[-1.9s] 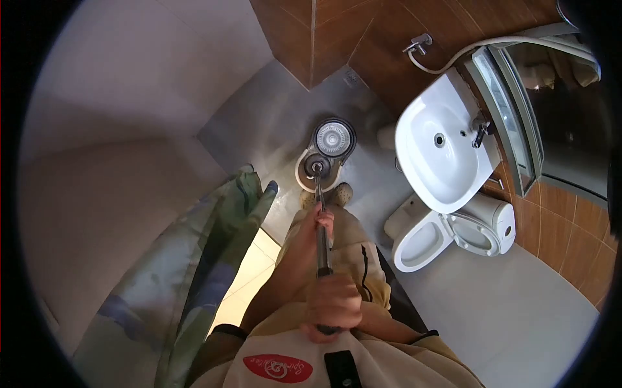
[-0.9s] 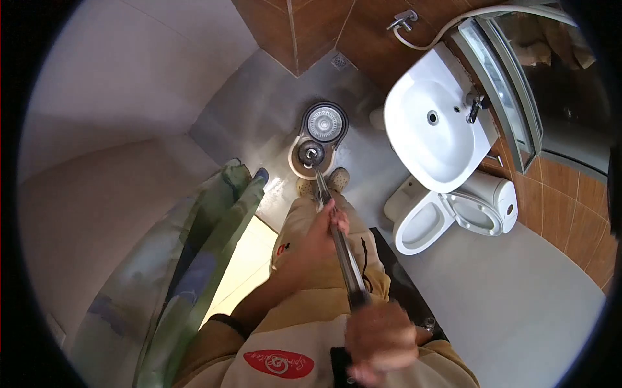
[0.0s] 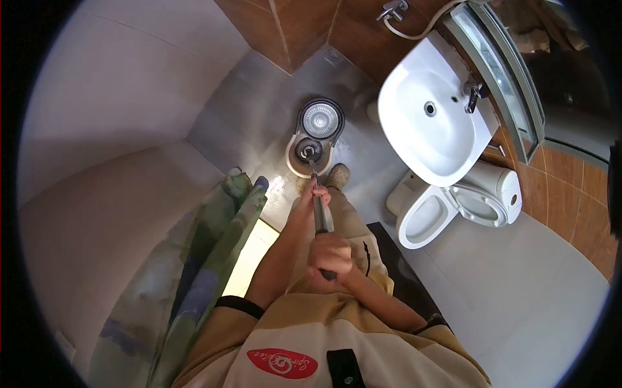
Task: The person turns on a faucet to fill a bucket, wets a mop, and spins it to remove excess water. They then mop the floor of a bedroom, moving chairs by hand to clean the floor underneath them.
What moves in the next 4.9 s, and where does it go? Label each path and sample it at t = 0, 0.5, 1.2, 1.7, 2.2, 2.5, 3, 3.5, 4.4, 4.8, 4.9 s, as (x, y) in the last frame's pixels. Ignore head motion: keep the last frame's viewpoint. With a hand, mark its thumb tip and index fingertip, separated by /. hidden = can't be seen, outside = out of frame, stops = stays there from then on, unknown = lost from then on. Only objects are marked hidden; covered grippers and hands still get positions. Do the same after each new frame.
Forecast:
spin mop with metal handle: (317, 194) (330, 215) (321, 203) (319, 203) (330, 206) (325, 204) (324, 200) (334, 207) (326, 204) (339, 220) (334, 211)
left hand: (313, 175)/(311, 188) (325, 208)/(330, 225) (319, 180)/(316, 194) (317, 175)/(313, 185) (334, 207)/(323, 213) (331, 193)/(319, 199) (323, 177)/(322, 181) (339, 207)/(326, 215) (327, 180)/(318, 187) (349, 215)/(337, 228) (346, 209)/(334, 220)
right hand: (312, 266)/(320, 268) outside/(368, 387) (319, 292)/(326, 292) (307, 265)/(320, 274) (331, 364)/(340, 355) (325, 313)/(333, 310) (324, 254)/(331, 259) (349, 368)/(354, 355) (325, 269)/(336, 274) outside outside/(374, 374)

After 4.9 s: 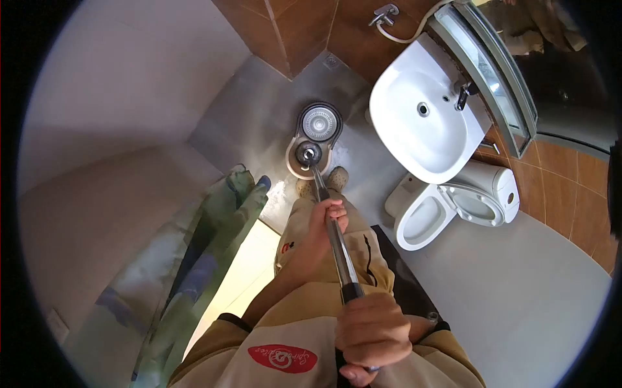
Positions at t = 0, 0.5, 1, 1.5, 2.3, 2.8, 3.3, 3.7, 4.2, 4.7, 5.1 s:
spin mop with metal handle: (323, 194) (313, 195) (317, 182) (343, 271) (383, 352) (380, 285) (333, 109) (356, 145) (345, 157) (344, 153) (365, 156)
left hand: (339, 200)/(327, 210) (323, 185)/(314, 189) (320, 174)/(318, 171) (366, 228)/(353, 228) (420, 283)/(399, 285) (443, 254)/(443, 246) (395, 113)/(385, 123) (431, 131)/(427, 124) (378, 141)/(376, 137) (377, 136)/(374, 132) (372, 144)/(368, 138)
right hand: (347, 361)/(357, 347) (307, 276)/(313, 276) (318, 220)/(324, 225) outside unknown

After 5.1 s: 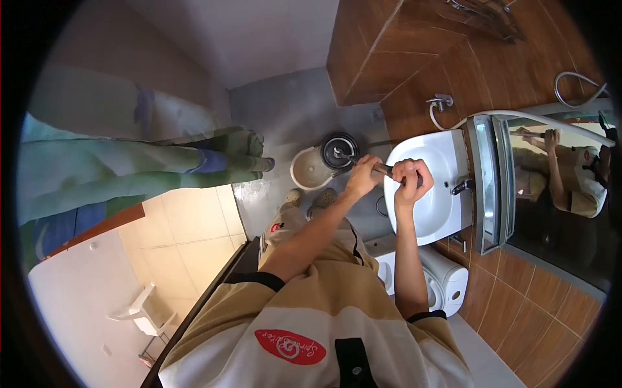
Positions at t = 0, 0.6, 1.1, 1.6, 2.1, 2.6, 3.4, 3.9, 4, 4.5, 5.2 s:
spin mop with metal handle: (377, 167) (341, 215) (339, 259) (315, 210) (318, 189) (322, 178) (321, 172) (334, 176) (332, 174) (332, 172) (342, 206)
left hand: (381, 171)/(381, 165) (400, 234)/(390, 227) (361, 245)/(366, 238) (339, 207)/(334, 200) (336, 198)/(329, 194) (330, 194)/(324, 190) (323, 185)/(320, 181) (333, 198)/(326, 195) (331, 196)/(324, 193) (330, 189)/(325, 185) (338, 218)/(332, 212)

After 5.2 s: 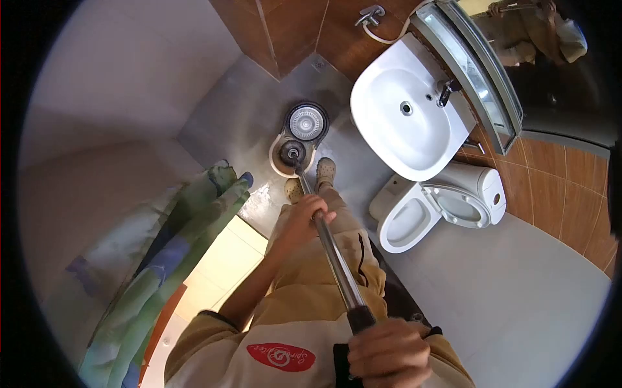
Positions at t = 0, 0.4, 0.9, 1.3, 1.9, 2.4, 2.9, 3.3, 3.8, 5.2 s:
spin mop with metal handle: (319, 219) (308, 192) (313, 179) (330, 214) (340, 315) (357, 324) (359, 263) (344, 203) (312, 84) (395, 164)
left hand: (332, 212)/(322, 209) (321, 194)/(312, 193) (320, 181)/(314, 177) (336, 198)/(329, 191) (361, 248)/(354, 245) (375, 241)/(373, 239) (365, 208)/(367, 203) (493, 221)/(503, 185) (377, 100)/(363, 114) (464, 145)/(466, 129)
right hand: (363, 383)/(364, 367) (332, 313)/(330, 298) (338, 235)/(338, 235) (430, 349)/(425, 342) unknown

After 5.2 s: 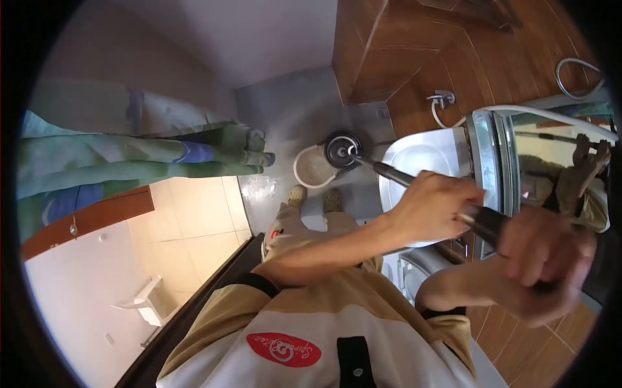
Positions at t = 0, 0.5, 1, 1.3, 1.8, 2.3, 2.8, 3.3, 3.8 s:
spin mop with metal handle: (391, 173) (334, 178) (275, 178) (205, 221) (131, 273) (122, 262) (118, 278) (134, 305) (159, 349)
left hand: (443, 194)/(449, 184) (326, 195)/(305, 175) (259, 258)/(260, 261) (253, 246)/(256, 248) (235, 221)/(244, 223) (174, 246)/(167, 234) (173, 272)/(174, 266) (179, 292)/(180, 289) (197, 332)/(197, 330)
right hand: (510, 249)/(501, 249) (478, 71)/(465, 89) unknown

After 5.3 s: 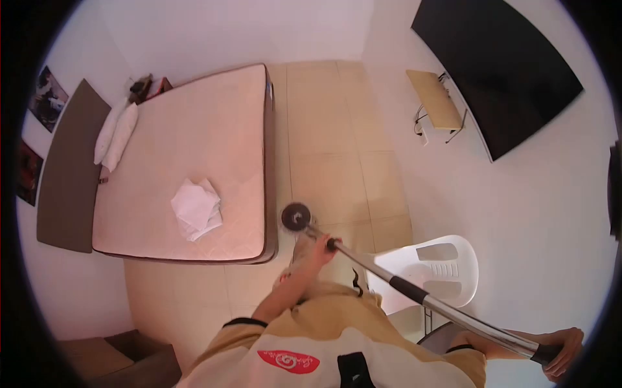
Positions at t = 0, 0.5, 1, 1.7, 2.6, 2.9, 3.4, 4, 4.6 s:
spin mop with metal handle: (369, 265) (358, 89) (330, 21) (281, 10) (264, 42) (217, 59) (226, 64) (222, 59) (257, 59)
left hand: (326, 233)/(332, 235) (337, 113)/(341, 119) (324, 54)/(324, 56) (283, 28)/(279, 29) (289, 34)/(287, 34) (230, 67)/(227, 65) (242, 62)/(243, 63) (239, 59)/(238, 59) (283, 48)/(283, 48)

